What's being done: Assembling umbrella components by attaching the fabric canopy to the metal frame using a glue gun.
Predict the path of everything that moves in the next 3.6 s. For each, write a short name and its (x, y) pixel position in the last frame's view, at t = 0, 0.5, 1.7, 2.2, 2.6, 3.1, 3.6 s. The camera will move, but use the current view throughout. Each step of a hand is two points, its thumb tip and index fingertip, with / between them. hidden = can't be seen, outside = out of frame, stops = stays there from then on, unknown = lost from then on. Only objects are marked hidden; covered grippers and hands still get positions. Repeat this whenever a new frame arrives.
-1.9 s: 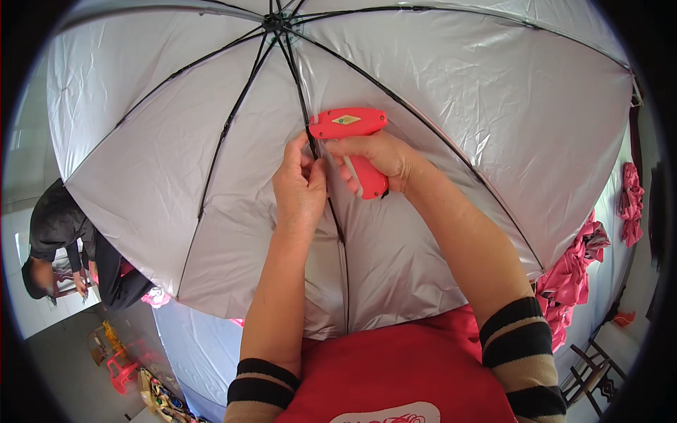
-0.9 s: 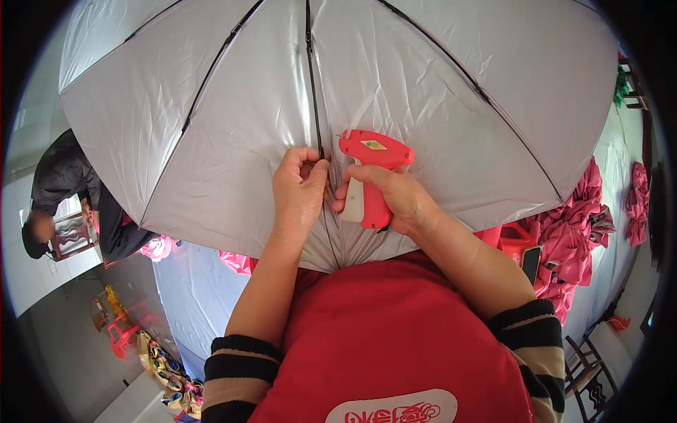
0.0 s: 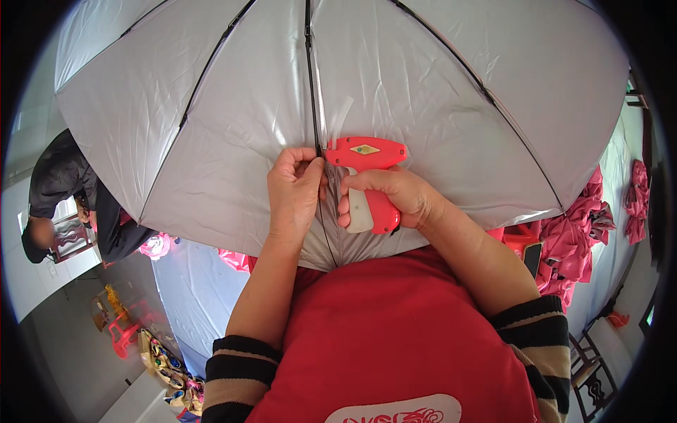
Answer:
red and white tagging gun: (368, 178) (396, 161) hidden (502, 284) hidden hidden hidden
pink umbrella with silver lining: (323, 95) (330, 71) (368, 54) outside outside outside hidden
left hand: (319, 158)/(319, 156) (279, 152)/(263, 131) (324, 99)/(306, 68) (366, 200)/(366, 162) (391, 202)/(379, 158) (399, 197)/(391, 156) outside
right hand: (350, 178)/(344, 187) (367, 166)/(363, 176) (592, 218)/(596, 201) (482, 271)/(500, 264) (520, 257)/(526, 255) unknown

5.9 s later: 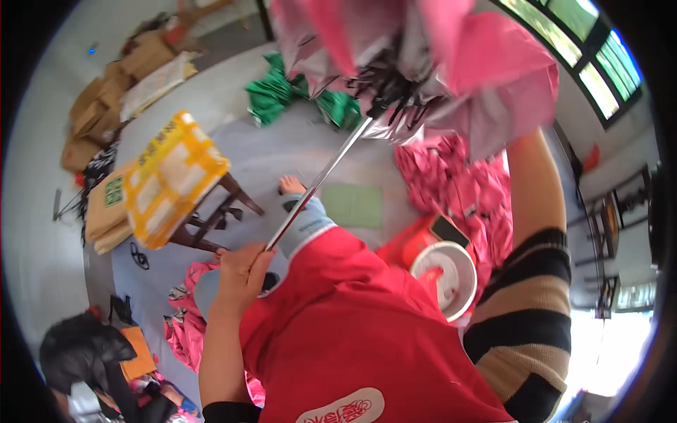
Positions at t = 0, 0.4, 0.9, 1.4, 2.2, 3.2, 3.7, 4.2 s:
pink umbrella with silver lining: (413, 69) (422, 93) (359, 194) (528, 111) hidden hidden hidden hidden
pink umbrella with silver lining: hidden hidden hidden (205, 356) (253, 369) (104, 342) (188, 278) (162, 284)
left hand: (263, 250)/(268, 250) (300, 201)/(298, 193) (305, 209)/(306, 204) (312, 213)/(306, 199) (265, 346)/(264, 349) unknown
right hand: (486, 59)/(481, 42) (447, 66)/(444, 62) (375, 194)/(371, 189) (526, 148)/(528, 137) (310, 209)/(305, 208) (190, 290)/(166, 292) (302, 76)/(300, 71) (262, 239)/(256, 242)

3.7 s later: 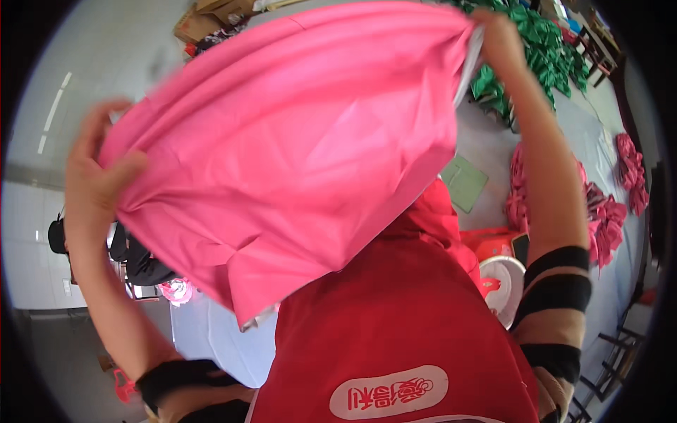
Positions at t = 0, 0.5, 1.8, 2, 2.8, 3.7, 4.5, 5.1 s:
pink umbrella with silver lining: (296, 153) (249, 153) (252, 216) (283, 213) (222, 124) hidden hidden hidden
left hand: (109, 118)/(120, 117) (121, 97)/(146, 84) (228, 165)/(227, 175) (281, 180)/(280, 185) (72, 160)/(80, 141) (417, 66)/(426, 128) (181, 84)/(187, 82) unknown
right hand: (473, 26)/(471, 21) (367, 159)/(358, 160) (308, 188)/(320, 187) (332, 204)/(333, 199) (357, 82)/(358, 87) unknown

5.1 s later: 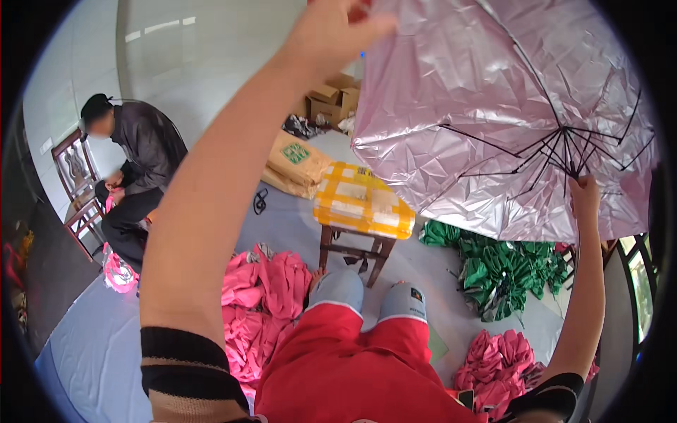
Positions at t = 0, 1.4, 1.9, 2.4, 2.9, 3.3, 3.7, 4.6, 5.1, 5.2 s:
pink umbrella with silver lining: (529, 127) (530, 146) (532, 145) (560, 186) (547, 169) (553, 182) (551, 174) (558, 183) (537, 180) (541, 186)
right hand: (572, 176)/(577, 185) (562, 175)/(562, 189) (577, 191)/(570, 199) (573, 205)/(571, 216) (570, 207)/(564, 213) (560, 205)/(553, 211) (558, 208)/(552, 214) (562, 211)/(555, 218) stops

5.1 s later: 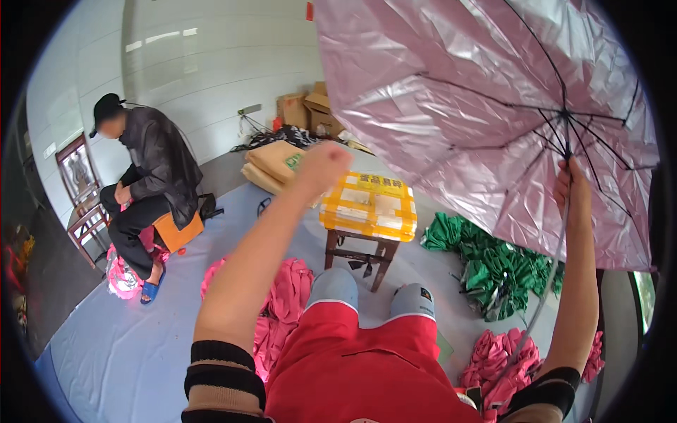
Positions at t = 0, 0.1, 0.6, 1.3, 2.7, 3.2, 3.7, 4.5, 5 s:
red and white tagging gun: hidden hidden hidden hidden outside (542, 347) (437, 277) (434, 263) (437, 259)
pink umbrella with silver lining: (518, 122) (526, 129) (542, 151) (476, 159) (424, 260) (412, 251) (418, 245) stops
left hand: (358, 166)/(355, 168) (430, 236)/(428, 234) (486, 345)/(474, 368) (437, 289)/(424, 248) (401, 289)/(396, 273) (360, 240)/(359, 225) (397, 254)/(396, 244) (412, 261)/(411, 254) (412, 261)/(411, 255)
right hand: (572, 156)/(563, 163) (567, 157)/(557, 163) (551, 133)/(542, 140) (494, 113)/(493, 120) outside (530, 356)/(526, 352) (430, 272)/(426, 273) (429, 261)/(424, 262) (432, 257)/(427, 260)

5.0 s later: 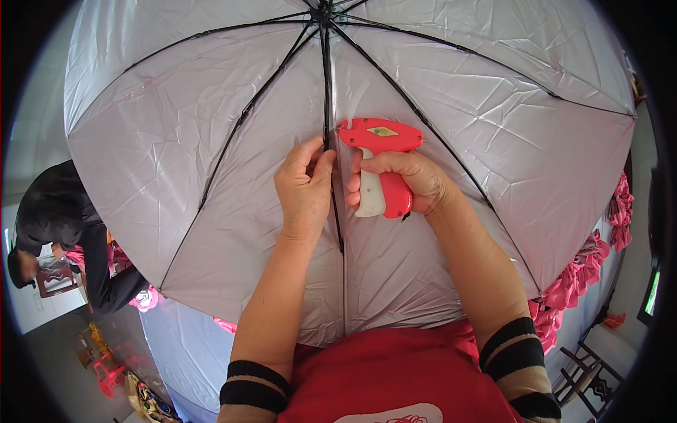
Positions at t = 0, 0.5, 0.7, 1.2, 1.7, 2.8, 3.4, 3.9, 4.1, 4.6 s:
red and white tagging gun: (381, 161) (381, 154) (382, 157) (385, 285) (371, 275) (404, 265) (393, 156) (387, 152) (390, 151) (388, 146)
pink umbrella with silver lining: (330, 118) (330, 121) (333, 132) (332, 182) (334, 197) (334, 140) (338, 97) (338, 100) (339, 101) (343, 103)
left hand: (332, 156)/(326, 142) (335, 156)/(331, 139) (335, 157)/(327, 142) (335, 241)/(327, 239) (332, 252)/(328, 250) (285, 246)/(264, 224) (330, 164)/(319, 140) (337, 160)/(328, 131) (341, 160)/(332, 131) (347, 158)/(339, 129)
right hand: (367, 164)/(357, 167) (361, 159)/(356, 164) (362, 158)/(359, 164) (369, 283)/(361, 282) (355, 276)/(348, 274) (385, 266)/(378, 274) (370, 154)/(364, 155) (368, 152)/(364, 156) (373, 149)/(367, 156) (370, 143)/(367, 155)

